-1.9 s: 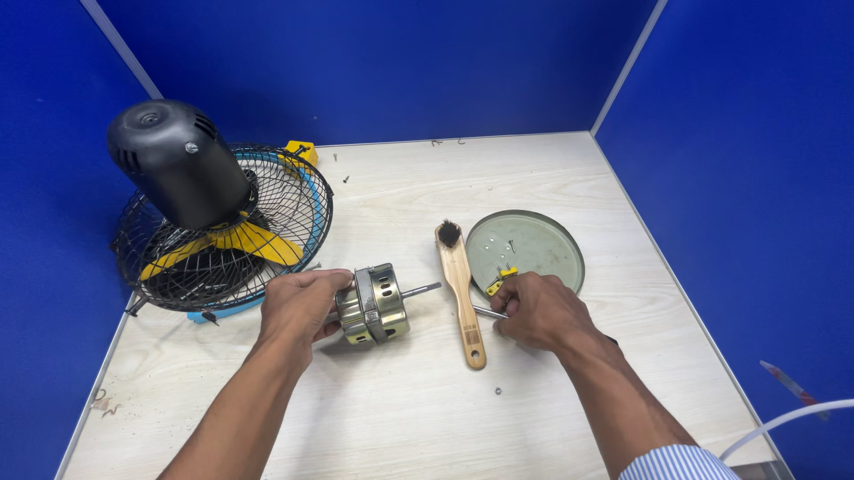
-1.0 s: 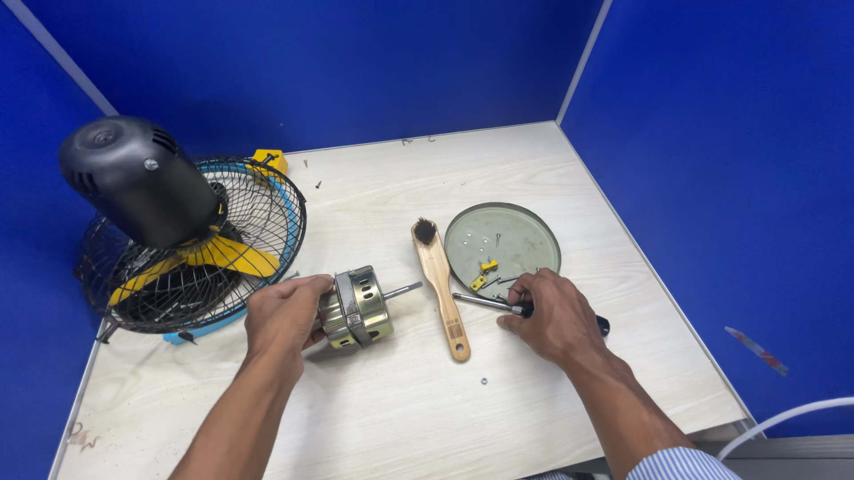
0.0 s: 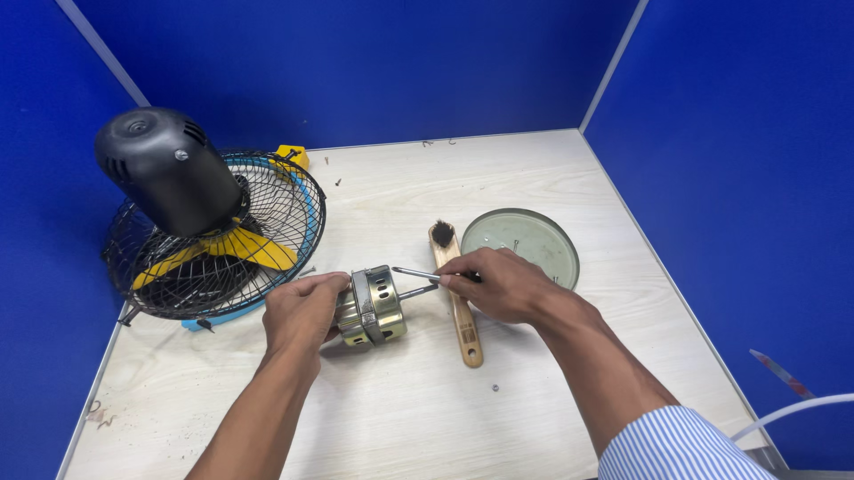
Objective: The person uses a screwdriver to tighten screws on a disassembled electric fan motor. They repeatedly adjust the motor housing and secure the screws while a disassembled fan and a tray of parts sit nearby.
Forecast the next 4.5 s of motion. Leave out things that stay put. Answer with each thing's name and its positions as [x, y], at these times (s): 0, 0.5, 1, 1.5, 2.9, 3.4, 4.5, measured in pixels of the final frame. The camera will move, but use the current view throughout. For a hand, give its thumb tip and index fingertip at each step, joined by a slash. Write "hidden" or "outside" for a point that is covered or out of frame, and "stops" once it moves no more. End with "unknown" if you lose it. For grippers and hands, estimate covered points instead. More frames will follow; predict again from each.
black-handled screwdriver: [470, 280] [461, 262] [455, 253] [456, 256] [453, 289] [445, 295] [434, 312]
left hand: [343, 281]/[347, 284] [345, 282]/[347, 285] [343, 280]/[349, 285] [345, 280]/[346, 286] [385, 297]/[354, 277] [350, 273]/[357, 273] [365, 270]/[345, 273]
right hand: [445, 284]/[445, 288] [428, 271]/[423, 270] [423, 268]/[415, 264] [427, 273]/[426, 270] [419, 290]/[424, 297] [417, 291]/[416, 293] [406, 306]/[410, 309]

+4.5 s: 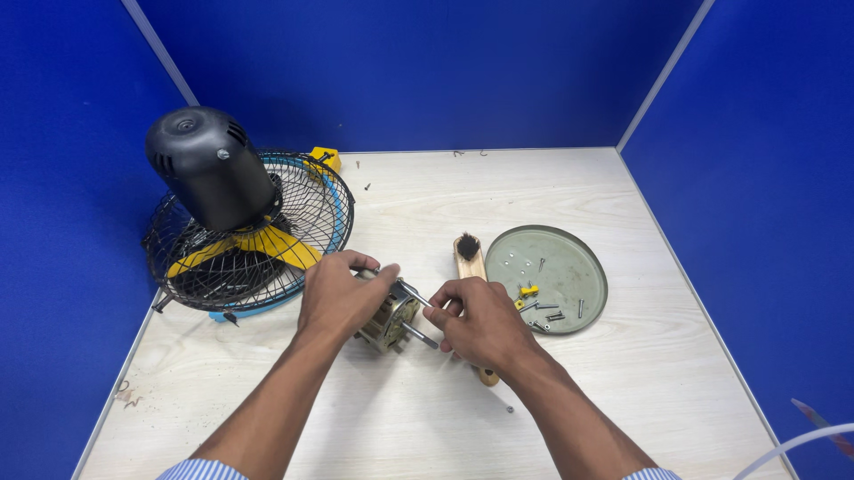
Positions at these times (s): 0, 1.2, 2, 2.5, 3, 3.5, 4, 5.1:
metal fan motor: [383, 313] [378, 299] [378, 295] [379, 292] [379, 297] [376, 299] stops
left hand: [391, 276]/[371, 277] [390, 262]/[371, 259] [392, 261]/[370, 258] [391, 259]/[371, 256] [395, 265]/[373, 260] [368, 256]/[369, 260] stops
right hand: [429, 316]/[433, 319] [439, 339]/[448, 304] [433, 324]/[441, 310] [439, 313]/[446, 310] [436, 326]/[447, 320] [439, 318]/[442, 313] [443, 347]/[454, 323] [446, 325]/[452, 328]

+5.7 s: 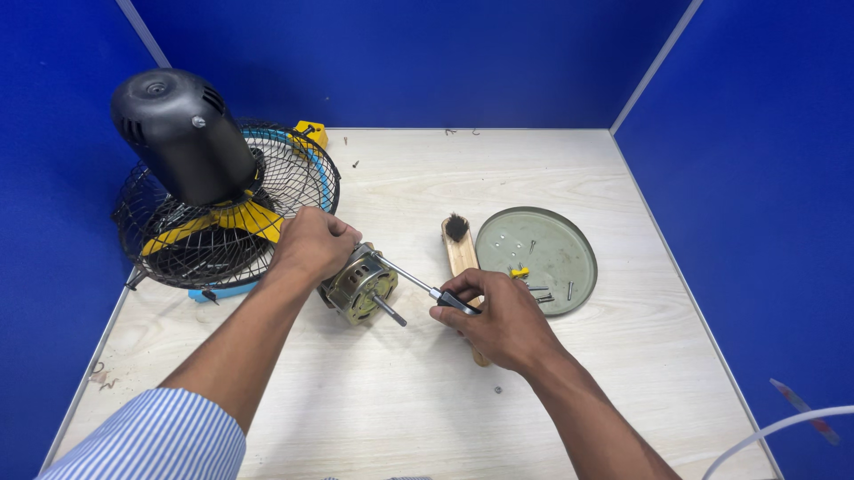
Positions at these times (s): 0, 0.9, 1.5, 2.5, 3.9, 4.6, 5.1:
right hand: [436, 321]/[450, 306] [438, 315]/[454, 300] [441, 313]/[454, 305] [440, 309]/[456, 306] [447, 305]/[456, 324] [456, 297]/[463, 322] [461, 317]/[475, 308]

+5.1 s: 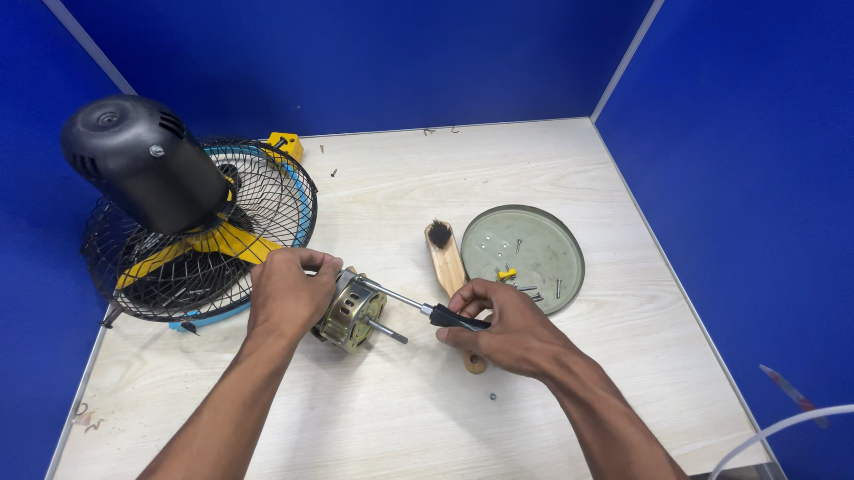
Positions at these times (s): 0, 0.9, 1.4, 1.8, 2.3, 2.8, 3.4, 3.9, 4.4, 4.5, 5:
left hand: [336, 266]/[333, 271] [367, 278]/[344, 277] [358, 273]/[342, 276] [361, 273]/[344, 280] [362, 275]/[347, 273] [365, 275]/[348, 273] [364, 273]/[346, 264] [362, 274]/[351, 273] [359, 280]/[345, 282] [362, 277]/[352, 274] [363, 279]/[355, 276]
right hand: [444, 334]/[458, 322] [445, 318]/[454, 337] [441, 330]/[456, 335] [441, 328]/[449, 345] [442, 332]/[454, 347] [443, 336]/[453, 351] [449, 340]/[463, 335] [450, 319]/[449, 349] [438, 336]/[456, 351] [441, 340]/[455, 344] [441, 324]/[451, 354]

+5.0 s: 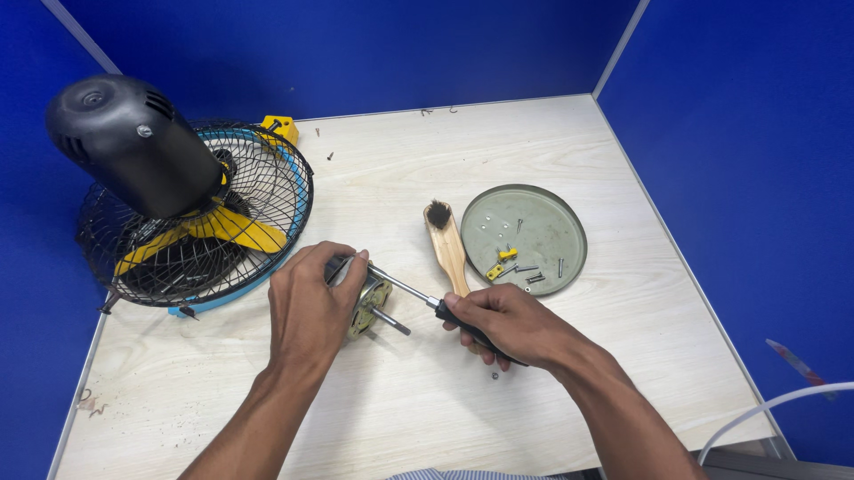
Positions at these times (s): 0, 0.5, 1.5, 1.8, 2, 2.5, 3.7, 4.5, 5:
right hand: [442, 303]/[454, 332] [445, 317]/[462, 321] [445, 302]/[449, 332] [445, 314]/[459, 323] [445, 308]/[457, 329] [440, 318]/[458, 312] [448, 326]/[462, 309] [445, 324]/[461, 311] [442, 317]/[457, 324]

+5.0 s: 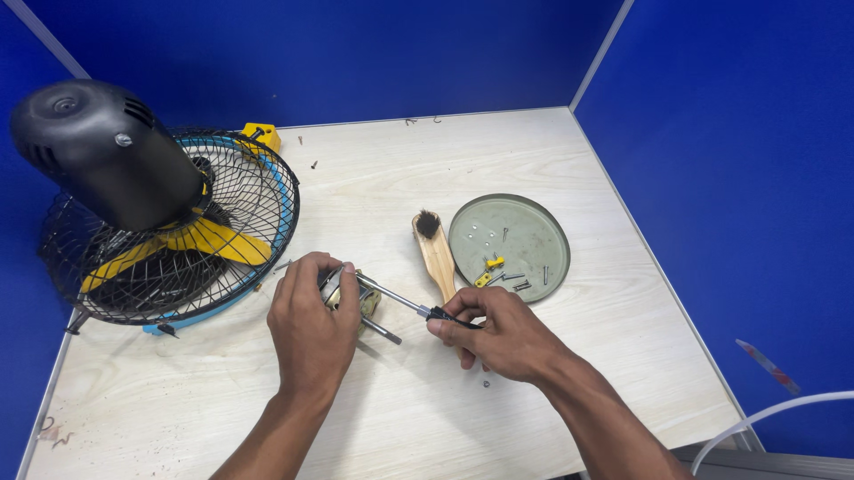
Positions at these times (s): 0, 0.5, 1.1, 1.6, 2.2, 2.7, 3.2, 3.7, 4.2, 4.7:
metal fan motor: [343, 305] [344, 302] [346, 304] [344, 305] [344, 308] [336, 301] [329, 289] [327, 291] [336, 294] [340, 291]
black-handled screwdriver: [439, 319] [438, 319] [439, 315] [438, 317] [437, 319] [528, 261] [560, 257] [586, 276] stops
left hand: [347, 271]/[337, 271] [345, 270]/[338, 272] [347, 269]/[336, 273] [347, 270]/[335, 275] [349, 268]/[338, 273] [374, 320]/[305, 279] [363, 299]/[291, 264] [358, 290]/[287, 265] [376, 298]/[318, 258] [379, 298]/[322, 258]
right hand: [431, 330]/[446, 336] [431, 338]/[444, 330] [433, 321]/[445, 330] [434, 312]/[444, 347] [434, 306]/[439, 348] [520, 270]/[516, 289] [554, 275]/[566, 268] [576, 286]/[600, 270] [493, 289]/[502, 279] [495, 289]/[498, 282]

